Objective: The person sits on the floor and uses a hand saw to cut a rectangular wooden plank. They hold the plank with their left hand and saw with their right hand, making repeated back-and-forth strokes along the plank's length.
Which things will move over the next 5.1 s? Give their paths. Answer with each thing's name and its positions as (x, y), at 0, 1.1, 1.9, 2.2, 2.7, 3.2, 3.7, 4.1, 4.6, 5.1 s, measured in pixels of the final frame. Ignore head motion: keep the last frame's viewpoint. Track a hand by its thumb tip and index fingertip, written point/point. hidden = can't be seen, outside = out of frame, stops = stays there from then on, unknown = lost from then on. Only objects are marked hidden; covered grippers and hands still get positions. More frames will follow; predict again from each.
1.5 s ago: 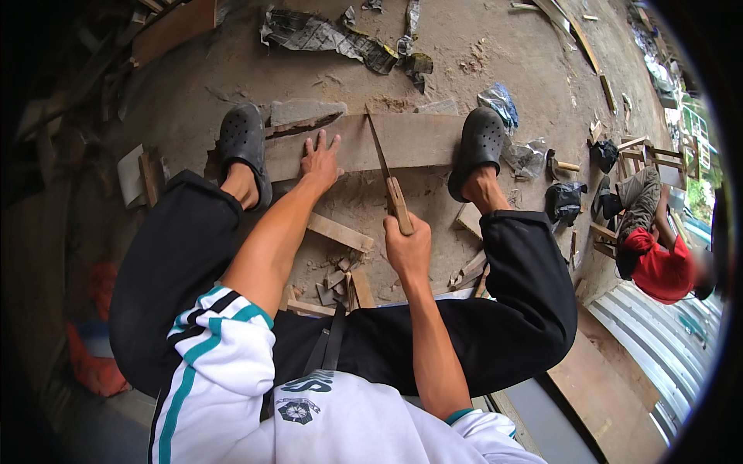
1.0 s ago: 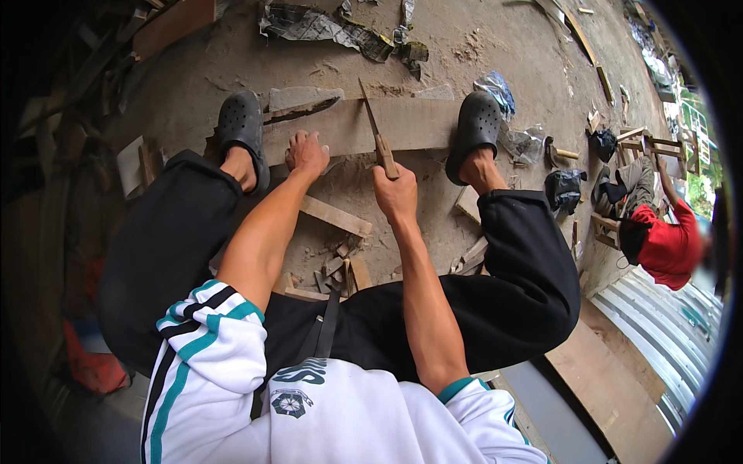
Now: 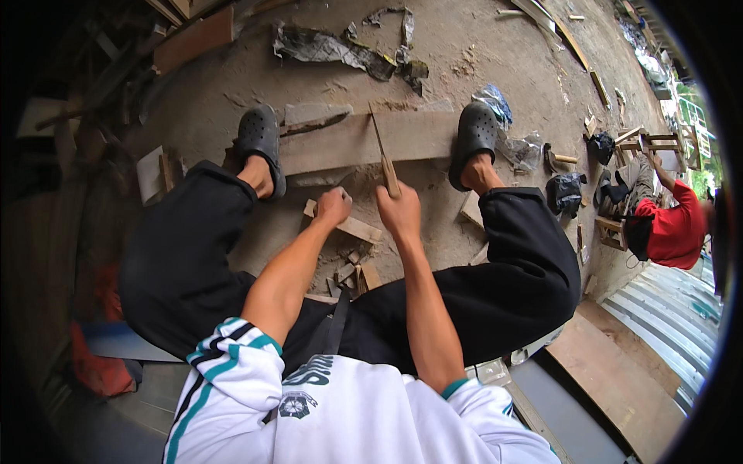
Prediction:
hand saw with wooden handle: (383, 155) (387, 157) (384, 149) (383, 142) (389, 170) (380, 145) (388, 167) (380, 144) (383, 175) (380, 145)
left hand: (348, 202)/(344, 202) (343, 177)/(342, 180) (335, 175)/(328, 155) (339, 181)/(330, 154) (340, 190)/(330, 155) (341, 192)/(333, 156) (343, 190)/(333, 158) (341, 190)/(332, 157) (336, 193)/(328, 161) unknown

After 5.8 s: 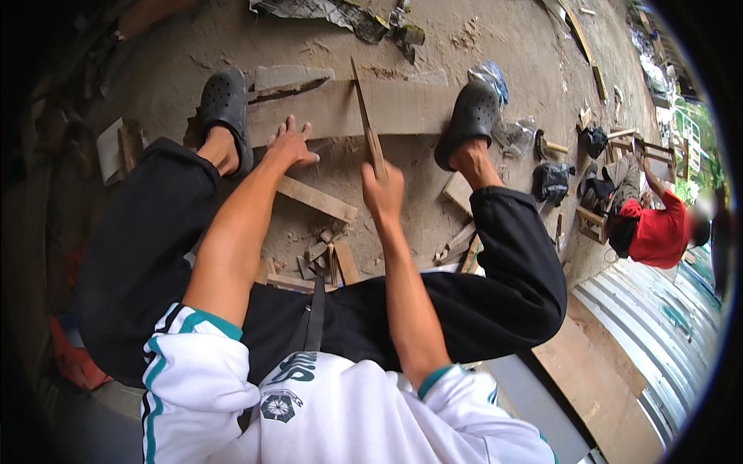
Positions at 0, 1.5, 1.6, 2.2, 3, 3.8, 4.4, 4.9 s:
hand saw with wooden handle: (368, 128) (363, 118) (363, 127) (365, 115) (361, 128) (364, 165) (379, 147) (449, 197)
right hand: (367, 171)/(370, 183) (366, 160)/(369, 170) (365, 166)/(368, 175) (366, 152)/(369, 164) (360, 166)/(364, 177) (359, 203)/(364, 213) (375, 186)/(381, 198) (444, 252)/(448, 265)

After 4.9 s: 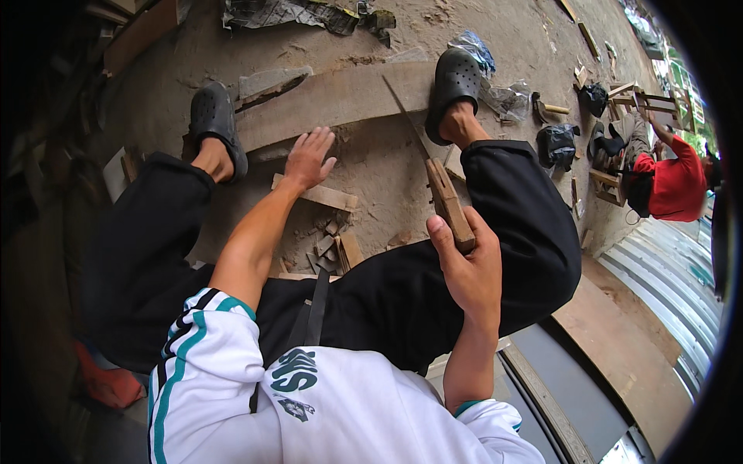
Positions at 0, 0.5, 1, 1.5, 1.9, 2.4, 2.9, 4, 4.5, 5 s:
hand saw with wooden handle: (428, 160) (421, 149) (422, 144) (419, 143) (442, 139) (411, 139) (367, 130) (349, 112) (345, 91) (346, 90)
left hand: (331, 158)/(329, 132) (355, 104)/(335, 72) (339, 81)/(312, 54) (338, 80)/(315, 57) (361, 179)/(384, 166) (356, 196)/(375, 179) (294, 132)/(296, 108) (299, 135)/(296, 110) (301, 123)/(305, 112) (303, 129)/(304, 110)
right hand: (431, 219)/(441, 234) (429, 206)/(431, 221) (428, 201)/(427, 215) (426, 196)/(424, 204) (446, 193)/(440, 202) (413, 195)/(416, 202) (375, 162)/(382, 178) (352, 142)/(364, 154) (353, 114)/(363, 133) (354, 114)/(367, 133)

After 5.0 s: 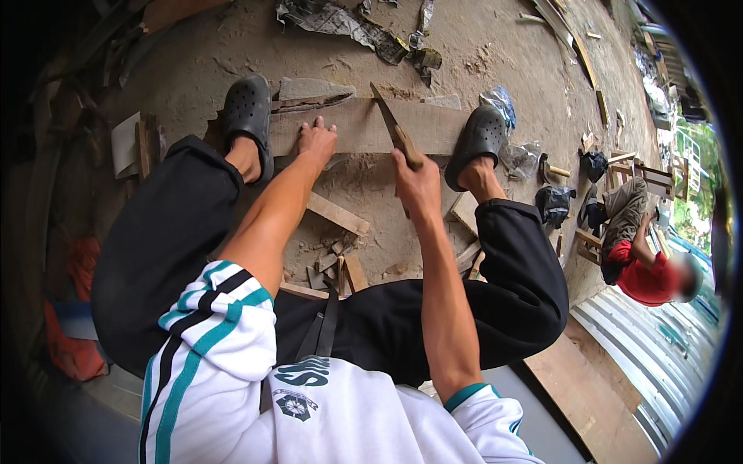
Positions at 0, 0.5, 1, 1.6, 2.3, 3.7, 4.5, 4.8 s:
hand saw with wooden handle: (395, 126) (393, 145) (389, 155) (395, 133) (414, 176) (409, 165) (400, 163) (403, 159)
right hand: (398, 152)/(403, 171) (394, 174)/(396, 188) (390, 185)/(392, 202) (395, 164)/(395, 174) (410, 208)/(418, 216) (401, 199)/(413, 202) (392, 207)/(398, 212) (401, 192)/(403, 205)

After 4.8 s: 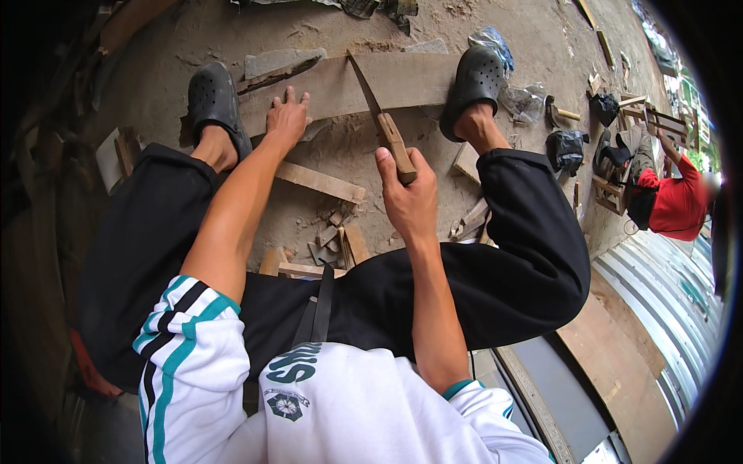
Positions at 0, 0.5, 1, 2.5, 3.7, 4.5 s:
hand saw with wooden handle: (380, 115) (377, 126) (366, 113) (367, 110) (364, 137) (365, 107)
right hand: (382, 152)/(389, 167) (377, 168)/(386, 184) (371, 161)/(376, 168) (369, 154)/(372, 162) (367, 180)/(370, 186) (366, 147)/(370, 153)

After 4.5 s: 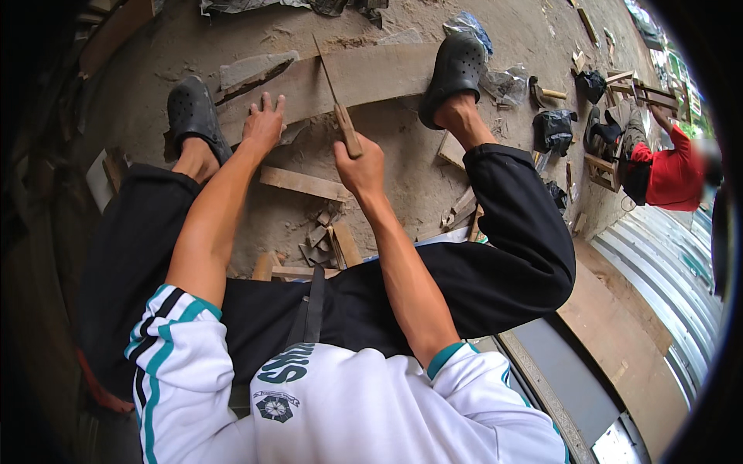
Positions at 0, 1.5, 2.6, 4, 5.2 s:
hand saw with wooden handle: (338, 104) (338, 100) (341, 110) (336, 80) (531, 49)
left hand: (281, 126)/(282, 96) (286, 129)/(286, 100) (282, 129)/(283, 100) (288, 136)/(280, 104) (265, 111)/(251, 89)
right hand: (342, 145)/(347, 150) (342, 141)/(347, 150) (347, 156)/(353, 163) (333, 104)/(346, 110) (537, 85)/(535, 84)

